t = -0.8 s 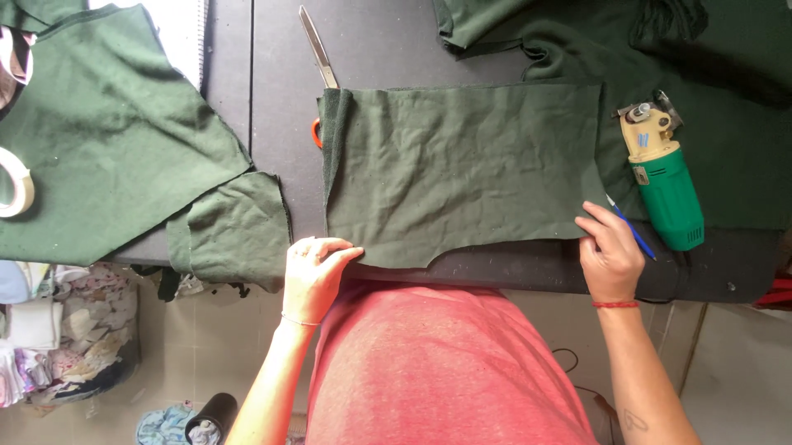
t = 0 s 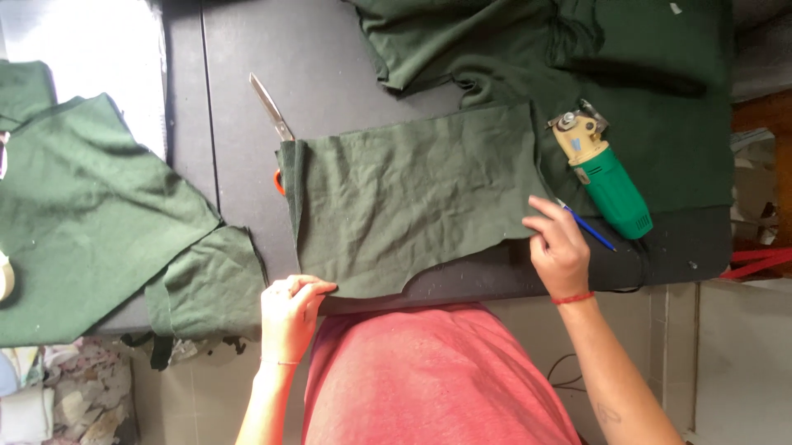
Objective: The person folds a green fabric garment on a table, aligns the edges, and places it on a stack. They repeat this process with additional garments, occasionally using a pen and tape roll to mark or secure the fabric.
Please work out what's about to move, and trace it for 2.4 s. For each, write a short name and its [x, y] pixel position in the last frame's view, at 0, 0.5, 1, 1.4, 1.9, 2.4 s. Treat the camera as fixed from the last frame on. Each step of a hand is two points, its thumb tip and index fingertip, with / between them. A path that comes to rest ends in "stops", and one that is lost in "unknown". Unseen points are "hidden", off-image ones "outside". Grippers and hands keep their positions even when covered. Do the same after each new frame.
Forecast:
green cut fabric panels: [418, 198] [413, 196] [409, 199] [409, 199] [416, 193] [399, 203]
left hand: [322, 289]/[334, 288] [331, 297]/[329, 279] [302, 268]/[324, 244] [292, 181]/[260, 158] [303, 163]/[282, 157] [234, 328]/[257, 300]
right hand: [542, 222]/[523, 219] [540, 233]/[524, 220] [536, 233]/[519, 223] [548, 207]/[529, 190] [495, 133]/[511, 120] [571, 221]/[553, 226]

